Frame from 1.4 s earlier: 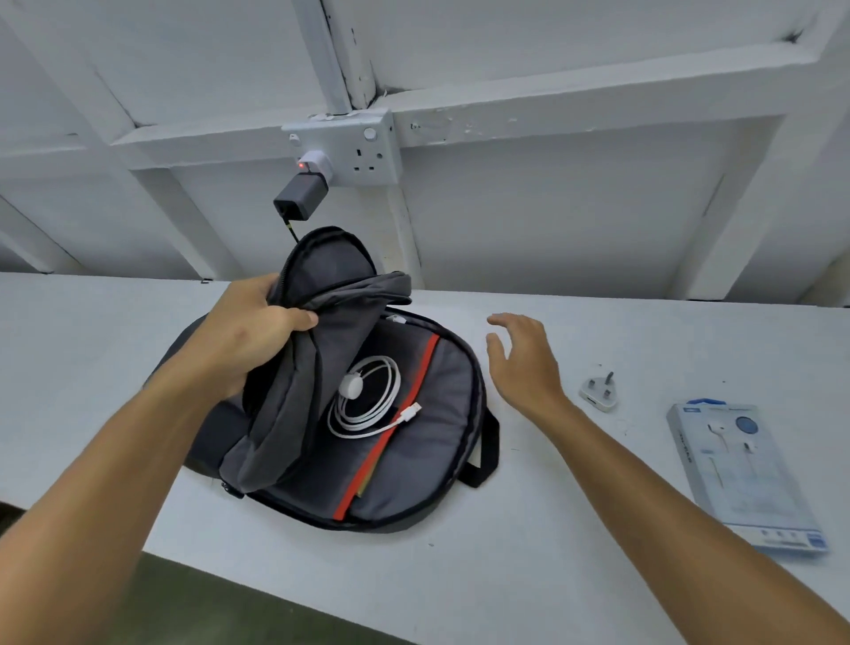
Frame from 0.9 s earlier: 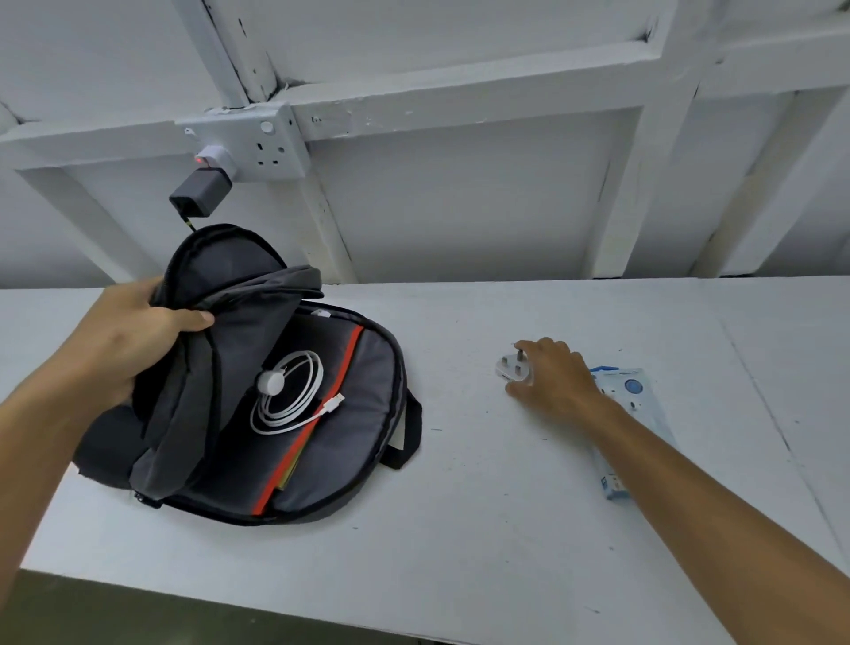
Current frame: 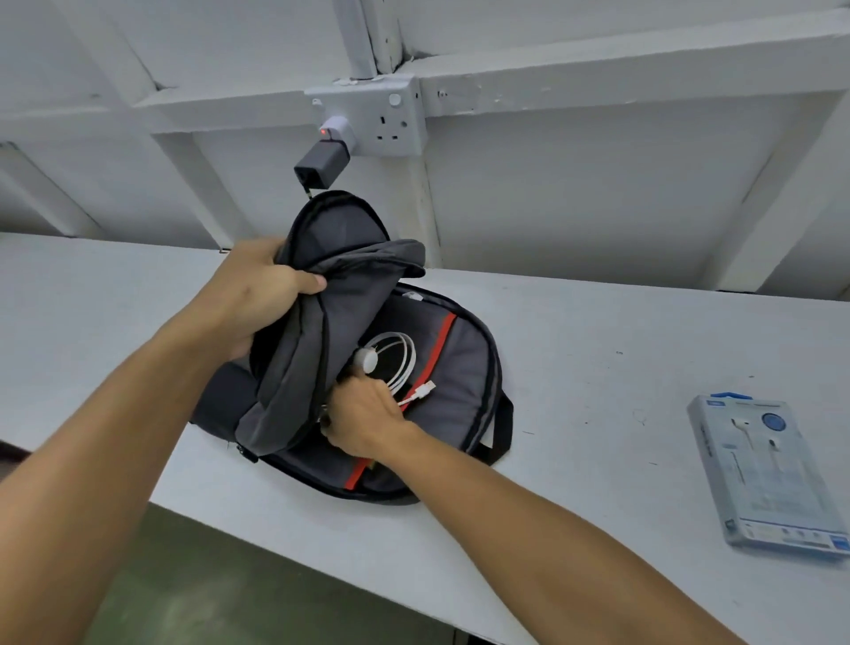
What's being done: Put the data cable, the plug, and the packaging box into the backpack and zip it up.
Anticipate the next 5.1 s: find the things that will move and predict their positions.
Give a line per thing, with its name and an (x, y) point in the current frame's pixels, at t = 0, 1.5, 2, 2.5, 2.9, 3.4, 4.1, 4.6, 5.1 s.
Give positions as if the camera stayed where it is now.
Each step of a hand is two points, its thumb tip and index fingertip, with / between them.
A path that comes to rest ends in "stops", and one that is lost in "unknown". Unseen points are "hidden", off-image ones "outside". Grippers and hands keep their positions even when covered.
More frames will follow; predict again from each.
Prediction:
gray backpack: (356, 370) hidden (357, 380) (340, 365) (333, 368) (349, 384) (342, 401) (325, 413) (324, 414)
light blue earphone packaging box: (766, 472) (755, 461) (480, 341) (437, 330) (405, 322) hidden hidden hidden hidden
right hand: (326, 414)/(332, 396) (719, 487)/(751, 452) (482, 376)/(492, 334) (379, 343)/(380, 318) (442, 315)/(443, 304) (487, 377)/(494, 383) (472, 356)/(469, 351) (440, 372)/(447, 363) (456, 407)/(457, 411)

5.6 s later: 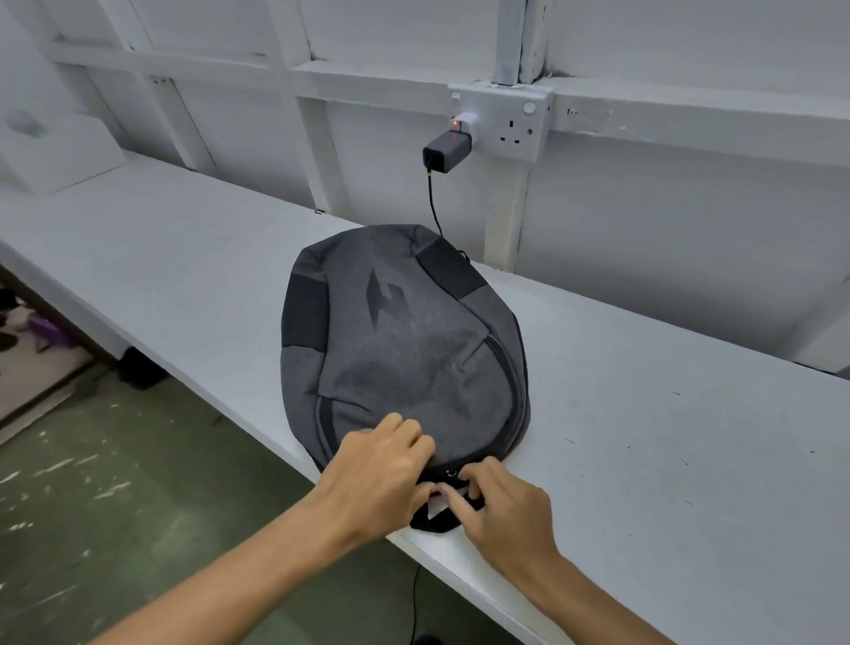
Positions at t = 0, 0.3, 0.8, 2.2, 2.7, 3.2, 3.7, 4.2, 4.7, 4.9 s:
left hand: (426, 499)/(414, 470) (409, 487)/(410, 480) (396, 491)/(406, 494) (273, 364)/(281, 375) (318, 487)/(303, 500) (415, 520)/(398, 540) (430, 532)/(422, 529) (421, 490)/(423, 496) (385, 495)/(392, 519) (364, 501)/(374, 516)
right hand: (444, 489)/(462, 485) (472, 481)/(472, 474) (532, 394)/(537, 394) (392, 476)/(391, 452) (396, 475)/(390, 453) (392, 470)/(387, 453) (491, 440)/(510, 454) (464, 482)/(471, 477) (509, 452)/(516, 458) (511, 431)/(523, 438)

